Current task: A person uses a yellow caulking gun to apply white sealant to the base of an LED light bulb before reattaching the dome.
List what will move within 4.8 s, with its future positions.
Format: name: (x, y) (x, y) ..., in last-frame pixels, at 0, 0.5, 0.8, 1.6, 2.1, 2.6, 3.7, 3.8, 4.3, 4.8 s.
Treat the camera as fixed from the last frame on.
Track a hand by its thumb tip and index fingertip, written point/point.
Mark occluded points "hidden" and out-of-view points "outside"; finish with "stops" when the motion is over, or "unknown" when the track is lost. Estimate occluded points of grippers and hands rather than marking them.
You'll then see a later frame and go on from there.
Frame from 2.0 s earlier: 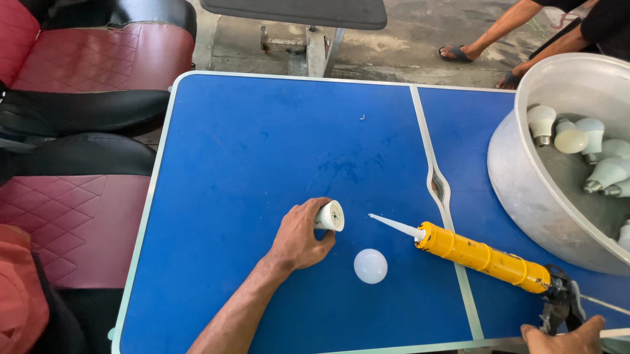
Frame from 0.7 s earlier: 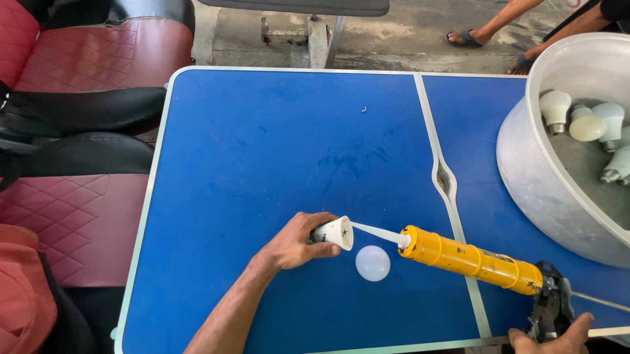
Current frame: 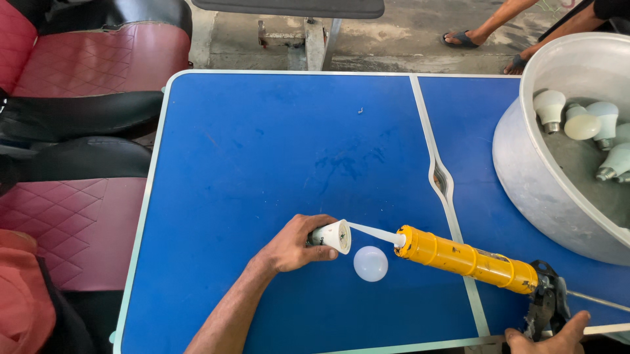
white LED bulb base: (333, 236) (335, 231) (335, 230) (335, 231) (333, 229) (331, 227) (330, 225) (330, 224) (329, 221) (328, 220)
left hand: (338, 251)/(346, 233) (336, 239)/(349, 219) (338, 244)/(347, 214) (339, 250)/(338, 214) (332, 233)/(336, 217) (333, 236)/(335, 217) (329, 236)/(336, 216) (328, 233)/(335, 216) (323, 226)/(332, 210) (322, 225)/(330, 207)

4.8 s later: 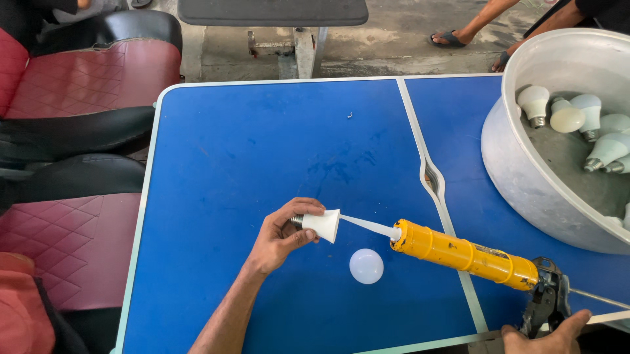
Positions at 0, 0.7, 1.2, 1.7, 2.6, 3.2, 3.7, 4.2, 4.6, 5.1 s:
white LED bulb base: (321, 224) (304, 202) (295, 194) (299, 200) (322, 222) (324, 217) (328, 220) stops
left hand: (315, 230)/(323, 212) (295, 209)/(299, 190) (283, 199)/(287, 183) (282, 197)/(298, 189) (304, 211)/(323, 211) (311, 224)/(317, 203) (317, 232)/(320, 207) (317, 233)/(317, 210) stops
right hand: (506, 328)/(593, 316) (508, 331)/(593, 315) (519, 306)/(615, 333) (515, 282)/(585, 269) (326, 272)/(335, 227) (325, 282)/(333, 235) (334, 265)/(353, 219) (339, 279)/(346, 242) (336, 269)/(343, 229) (346, 264)/(353, 224)

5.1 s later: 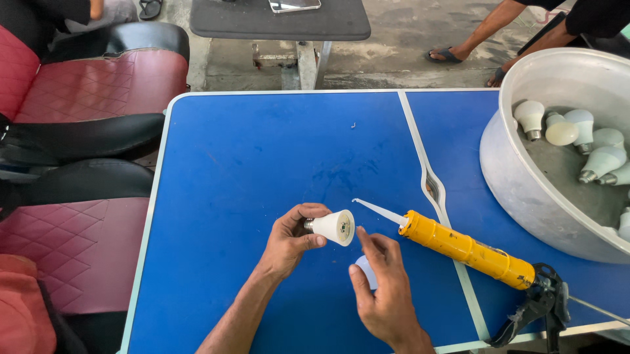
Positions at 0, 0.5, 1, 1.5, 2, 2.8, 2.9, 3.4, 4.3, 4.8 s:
white LED bulb base: (335, 226) (334, 227) (332, 226) (327, 218) stops
left hand: (325, 239)/(323, 216) (325, 240)/(323, 217) (325, 238)/(319, 218) (324, 233)/(316, 212) (317, 227)/(318, 216) (317, 231)/(316, 212) (315, 228)/(319, 206) (306, 218)/(309, 209) (320, 234)/(315, 216) (318, 233)/(316, 204)
right hand: (353, 267)/(360, 227) (356, 267)/(361, 230) (343, 272)/(347, 234) (347, 281)/(344, 247) (340, 267)/(357, 224) (342, 282)/(350, 239) (345, 273)/(358, 229) (335, 271)/(357, 224) (323, 277)/(340, 233) (341, 269)/(356, 225)

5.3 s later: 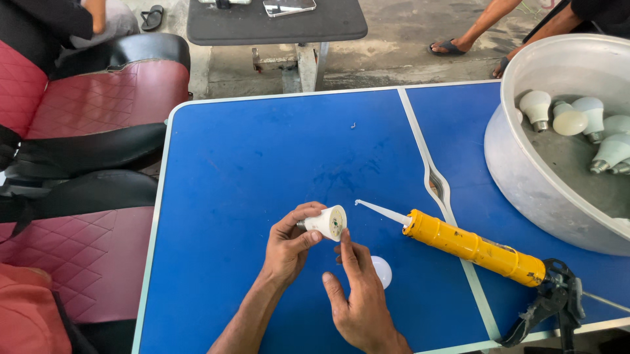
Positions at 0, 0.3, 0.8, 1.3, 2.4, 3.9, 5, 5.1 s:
white LED bulb base: (328, 223) (326, 224) (325, 224) (323, 226) (320, 219) (343, 241) (338, 246) (342, 253)
white plastic bulb dome: (381, 271) (381, 271) (381, 271) (381, 271) (362, 280) (346, 233) (340, 233) (349, 242)
left hand: (320, 234)/(319, 215) (324, 238)/(317, 224) (324, 239)/(316, 214) (324, 237)/(316, 225) (307, 222)/(312, 205) (340, 231)/(349, 224) (330, 218)/(340, 239) (343, 226)/(349, 242)
right hand: (328, 274)/(345, 228) (324, 278)/(341, 233) (341, 274)/(355, 232) (323, 282)/(335, 238) (346, 279)/(367, 230) (361, 224)/(376, 183) (356, 232)/(366, 184) (358, 232)/(365, 181)

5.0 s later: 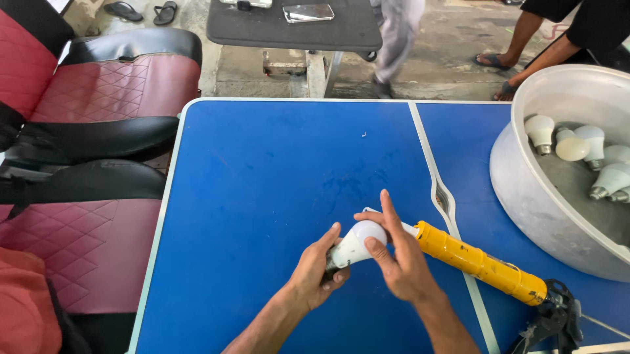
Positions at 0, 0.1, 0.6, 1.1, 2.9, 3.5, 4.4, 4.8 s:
white LED bulb base: (345, 253) (351, 259) (351, 262) (341, 270) hidden hidden hidden hidden
white plastic bulb dome: (369, 237) (376, 243) (362, 252) (361, 261) hidden hidden hidden hidden
white LED bulb base: hidden hidden hidden hidden hidden (394, 259) (313, 232) (319, 234)
white plastic bulb dome: hidden hidden hidden hidden hidden (431, 246) (413, 198) (413, 198)
left hand: (339, 224)/(348, 246) (353, 232)/(358, 249) (338, 237)/(347, 265) (330, 244)/(334, 273) outside (403, 266)/(394, 242) (327, 241)/(320, 222) (334, 245)/(328, 224)
right hand: (369, 239)/(380, 192) (371, 240)/(379, 189) (361, 239)/(350, 204) (356, 255)/(354, 214) (600, 243)/(588, 212) (405, 236)/(422, 189) (384, 223)/(369, 212) (387, 221)/(365, 222)

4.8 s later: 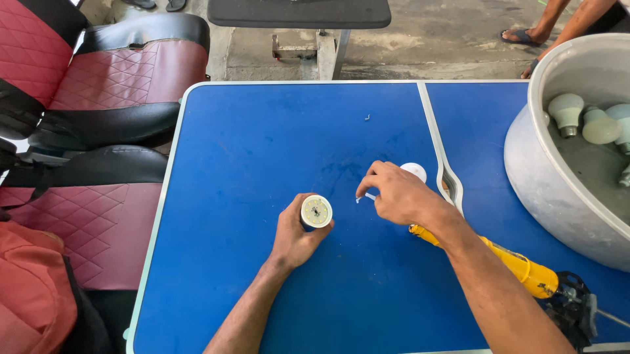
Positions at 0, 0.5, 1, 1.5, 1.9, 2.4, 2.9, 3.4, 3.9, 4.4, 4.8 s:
white LED bulb base: (316, 211) (335, 220) (334, 221) (335, 223) (334, 220) stops
left hand: (330, 222)/(325, 202) (342, 232)/(344, 208) (338, 236)/(347, 204) (337, 239)/(348, 205) (338, 237)/(345, 199) (347, 233)/(338, 201) (346, 237)/(341, 206) (346, 238)/(346, 207) (348, 232)/(340, 200) (350, 235)/(338, 200) (349, 232)/(336, 197)
right hand: (383, 199)/(361, 200) (383, 214)/(354, 208) (380, 219)/(352, 216) (377, 221)/(353, 215) (375, 220)/(355, 212) (372, 232)/(358, 204) (378, 238)/(359, 221) (369, 245)/(357, 213) (360, 254)/(349, 219) (361, 247)/(356, 211) (355, 252)/(354, 216)

